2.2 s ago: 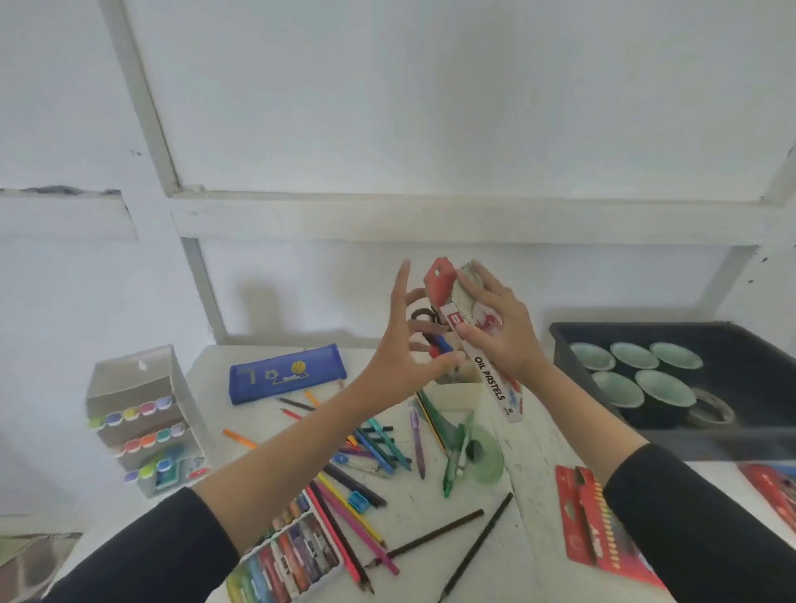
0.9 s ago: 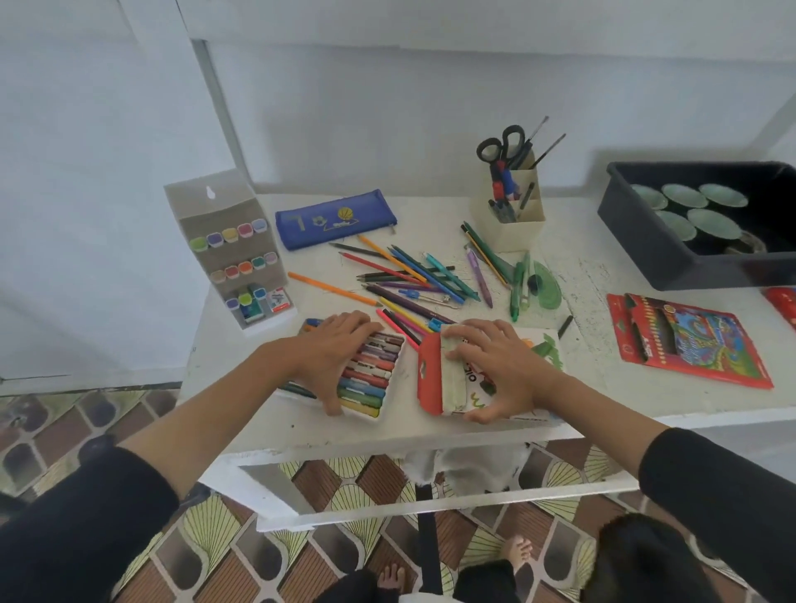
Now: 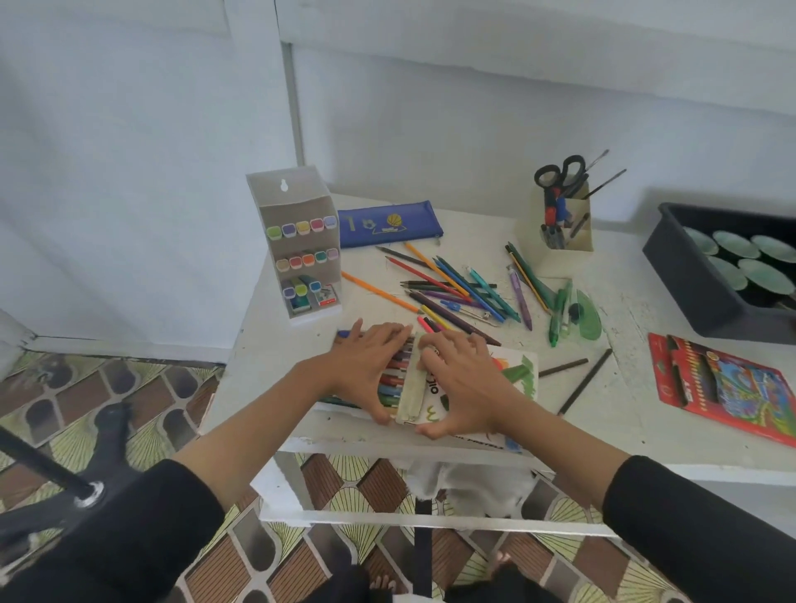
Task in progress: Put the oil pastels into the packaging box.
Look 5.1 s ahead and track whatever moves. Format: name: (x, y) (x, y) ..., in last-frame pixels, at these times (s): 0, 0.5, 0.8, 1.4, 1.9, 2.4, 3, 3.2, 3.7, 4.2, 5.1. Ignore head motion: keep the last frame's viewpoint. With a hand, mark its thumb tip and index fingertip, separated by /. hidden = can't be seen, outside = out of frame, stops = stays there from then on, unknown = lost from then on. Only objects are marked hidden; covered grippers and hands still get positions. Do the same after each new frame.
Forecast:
oil pastels packaging box: (470, 392) (442, 402) (419, 391) (373, 315) (337, 323) (335, 321) (340, 320) (340, 321) (368, 312) (513, 317) (640, 275)
tray of oil pastels: (379, 375) (347, 385) (336, 374) (350, 298) hidden hidden hidden hidden hidden hidden hidden
left hand: (397, 423)/(412, 322) (354, 376)/(337, 331) (352, 348)/(343, 319) (361, 347)/(366, 272) (302, 316)/(313, 282) (303, 281)/(306, 273) (307, 293)/(302, 286) (304, 296)/(301, 280) (319, 324)/(302, 281) (461, 332)/(470, 319) (632, 291)/(626, 291)
right hand: (411, 429)/(428, 367) (382, 439)/(398, 371) (356, 416)/(378, 348) (340, 325)/(389, 265) (355, 314)/(358, 287) (373, 278)/(368, 267) (376, 286)/(367, 276) (382, 294)/(373, 284) (418, 296)/(409, 288) (591, 289)/(588, 285) (726, 288)/(720, 267)

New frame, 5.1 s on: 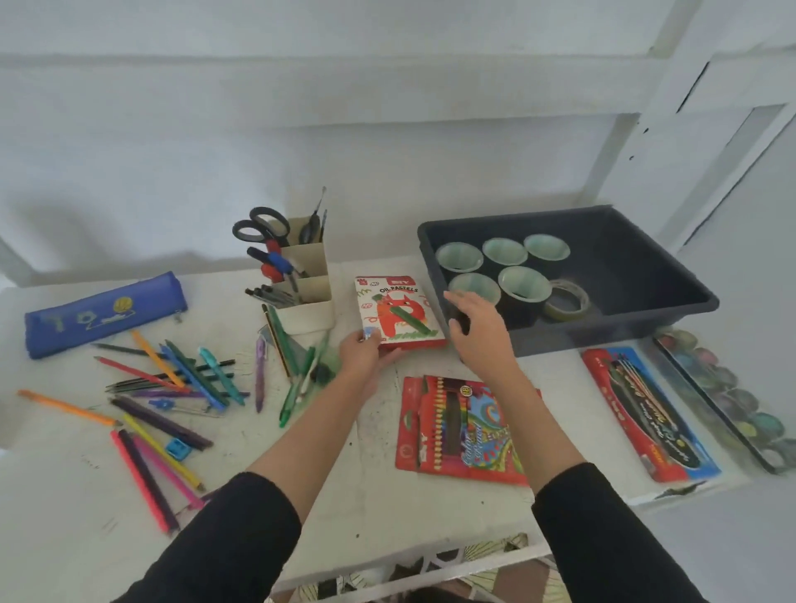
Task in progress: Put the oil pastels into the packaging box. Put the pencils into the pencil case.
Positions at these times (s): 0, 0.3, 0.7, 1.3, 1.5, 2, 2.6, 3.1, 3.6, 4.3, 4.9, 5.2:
blue mesh pencil case: (106, 313) (106, 313) (106, 313) (106, 313) (106, 313) (110, 306) (94, 255) (116, 266) (168, 303) (216, 291) (198, 281) (196, 284)
left hand: (378, 335)/(382, 333) (391, 330)/(387, 327) (354, 333)/(367, 316) (96, 367)/(114, 347) (73, 360)/(85, 330) (102, 325)/(114, 321) (52, 271)/(74, 253) (148, 259)/(137, 213) (170, 272)/(157, 267) (146, 326)/(143, 321) (203, 290)/(199, 296) (213, 293)/(219, 295)
right hand: (452, 319)/(448, 294) (446, 340)/(450, 299) (438, 343)/(442, 298) (250, 379)/(233, 369) (208, 355)/(198, 339) (214, 341)/(210, 346) (171, 276)/(175, 224) (167, 242)/(166, 240) (201, 265)/(187, 251) (280, 256)/(263, 246) (201, 282)/(234, 230) (203, 308)/(214, 263)

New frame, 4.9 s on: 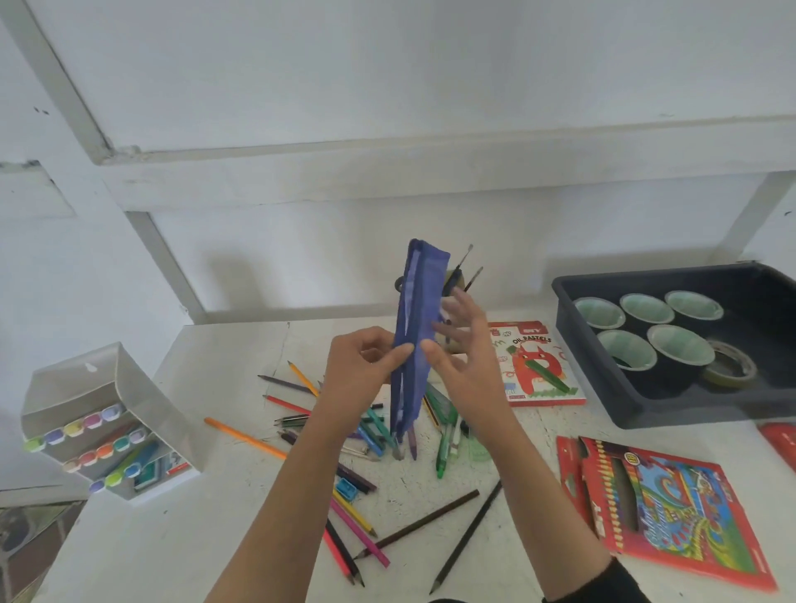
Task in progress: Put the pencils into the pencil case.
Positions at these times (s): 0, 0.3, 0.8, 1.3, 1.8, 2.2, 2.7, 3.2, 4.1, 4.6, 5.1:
blue mesh pencil case: (417, 336) (403, 336) (396, 350) (364, 376) (372, 380) (385, 397) (375, 404) (368, 411) (389, 427) (383, 428) (395, 427)
green plastic protractor: (484, 432) (484, 432) (484, 432) (484, 442) (498, 403) (428, 378) hidden hidden hidden hidden hidden
pale green and white pen: (456, 435) (456, 435) (456, 435) (456, 435) (456, 435) (456, 435) (456, 435) (456, 435) (460, 422) (452, 398) hidden
left hand: (408, 342)/(408, 348) (411, 345)/(418, 347) (341, 344)/(341, 349) (338, 357)/(341, 358) (346, 365)/(347, 365) (364, 379)/(366, 385) (349, 386)/(353, 390) (345, 392)/(347, 396) (361, 402)/(367, 406) (355, 402)/(362, 407) (366, 401)/(372, 405)
right hand: (421, 336)/(446, 291) (404, 358)/(411, 317) (460, 353)/(458, 318) (462, 391)/(474, 377) (496, 416)/(498, 410) (434, 371)/(431, 347) (469, 397)/(463, 396) (433, 437)/(448, 437) (465, 417)/(475, 436) (455, 425)/(461, 439) (427, 389)/(424, 399)

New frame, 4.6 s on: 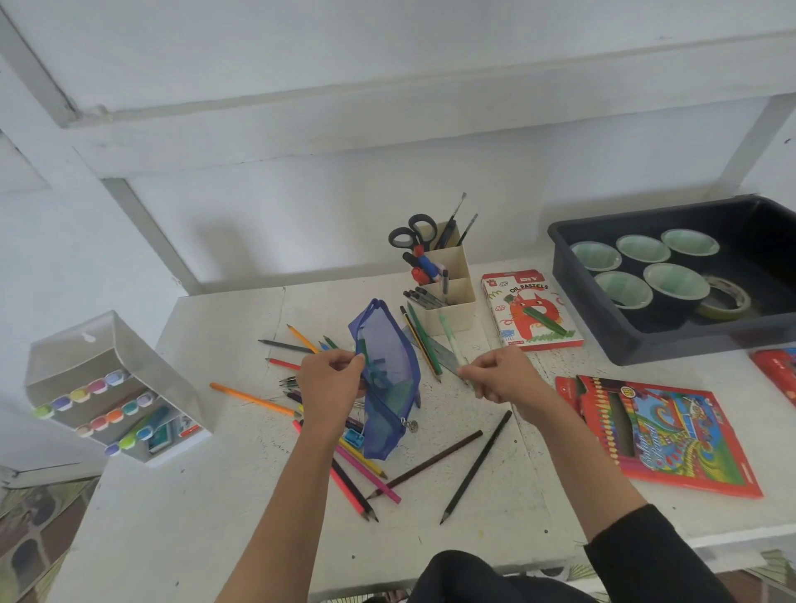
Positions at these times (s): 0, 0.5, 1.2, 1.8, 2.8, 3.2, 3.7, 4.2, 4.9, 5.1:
blue mesh pencil case: (387, 377) (398, 375) (379, 380) (353, 381) (365, 380) (347, 384) (333, 389) (349, 380) stops
purple pen: (412, 378) (412, 378) (412, 378) (410, 370) (380, 366) (370, 366) (335, 390) hidden hidden hidden
left hand: (357, 355)/(364, 359) (368, 353)/(374, 357) (349, 357)/(356, 361) (324, 360)/(333, 367) (329, 366)/(342, 372) (305, 381)/(315, 390) (304, 389)/(313, 388) (323, 372)/(321, 368) (323, 377)/(326, 373) (323, 380)/(326, 377)
right hand: (456, 370)/(463, 383) (428, 337)/(425, 348) (434, 345)/(436, 331) (412, 375)/(422, 384) (443, 344)/(445, 353) (451, 370)/(465, 360) (468, 386)/(475, 367) (466, 324)/(462, 313) (372, 369)/(332, 369) (408, 356)/(396, 354)

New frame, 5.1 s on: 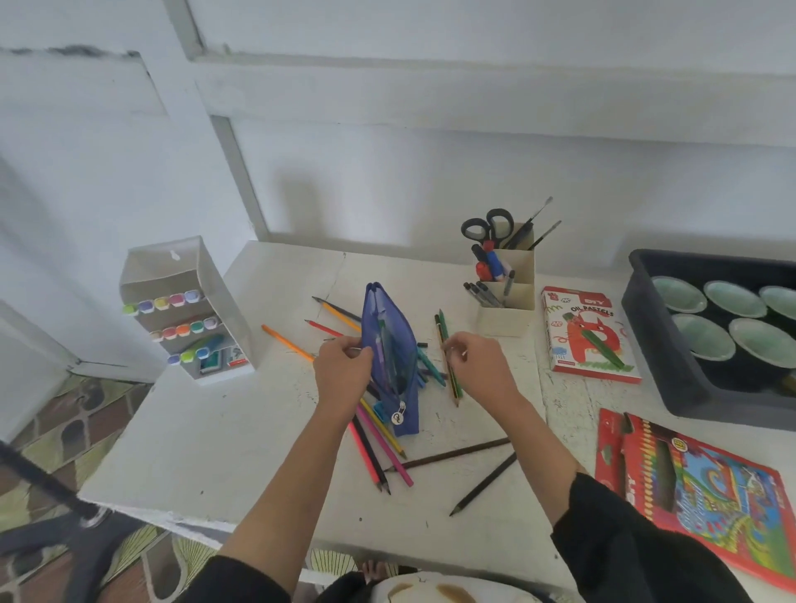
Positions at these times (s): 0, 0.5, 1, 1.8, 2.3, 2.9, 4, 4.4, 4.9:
blue mesh pencil case: (391, 357) (395, 357) (402, 357) (401, 369) (402, 374) (390, 360) (399, 363) (354, 385) (274, 437)
yellow and black striped pencil: (446, 358) (449, 357) (439, 323) (394, 334) (395, 341) (396, 349) (405, 359) (369, 376) (288, 420)
left hand: (367, 348)/(371, 346) (373, 346)/(376, 341) (382, 343)/(381, 337) (377, 349)/(378, 342) (372, 352)/(376, 345) (362, 349)/(366, 348) (369, 349)/(374, 350) (320, 372)/(325, 379) (235, 431)/(242, 425)
right hand: (455, 346)/(442, 342) (453, 373)/(464, 371) (452, 340)/(450, 350) (390, 353)/(404, 358) (388, 338)/(393, 336) (420, 365)/(433, 363) (427, 354)/(439, 363) (376, 372)/(394, 384) (374, 409)/(360, 409)

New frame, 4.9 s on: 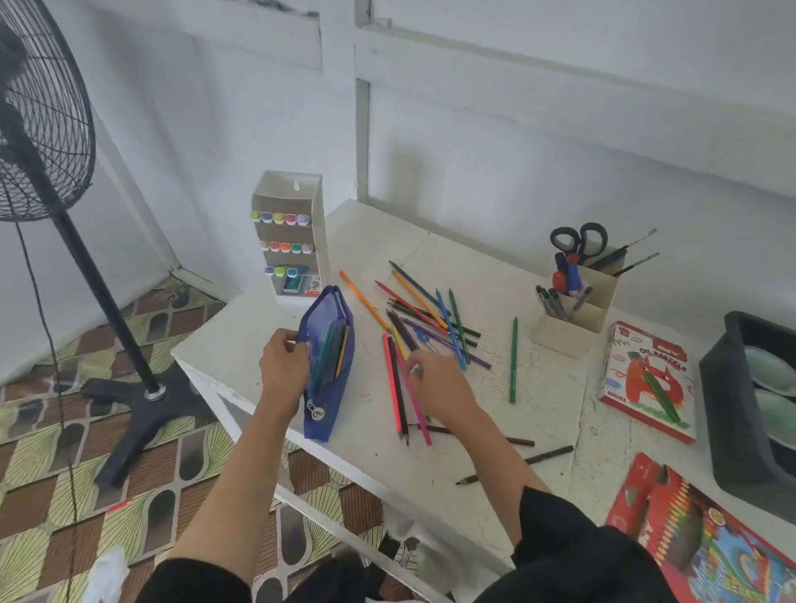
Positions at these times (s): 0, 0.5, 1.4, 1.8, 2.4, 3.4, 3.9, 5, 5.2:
blue mesh pencil case: (326, 361) (332, 358) (329, 357) (332, 359) (338, 362) (310, 351) (318, 352) (394, 414) (416, 408)
blue and silver drawing compass: (435, 344) (435, 344) (435, 344) (437, 350) (358, 333) hidden hidden hidden hidden
left hand: (299, 343)/(305, 341) (311, 333)/(314, 337) (309, 333)/(304, 336) (313, 331)/(309, 337) (323, 329)/(317, 336) (316, 436)/(327, 409) (339, 393)/(342, 394) (374, 357)/(383, 330) (388, 406)/(416, 367)
right hand: (417, 368)/(404, 364) (427, 365)/(425, 344) (447, 361)/(446, 354) (450, 361)/(454, 361) (370, 330)/(368, 335) (304, 428)/(325, 379) (340, 411)/(345, 395) (478, 425)/(466, 409) (493, 417)/(480, 399)

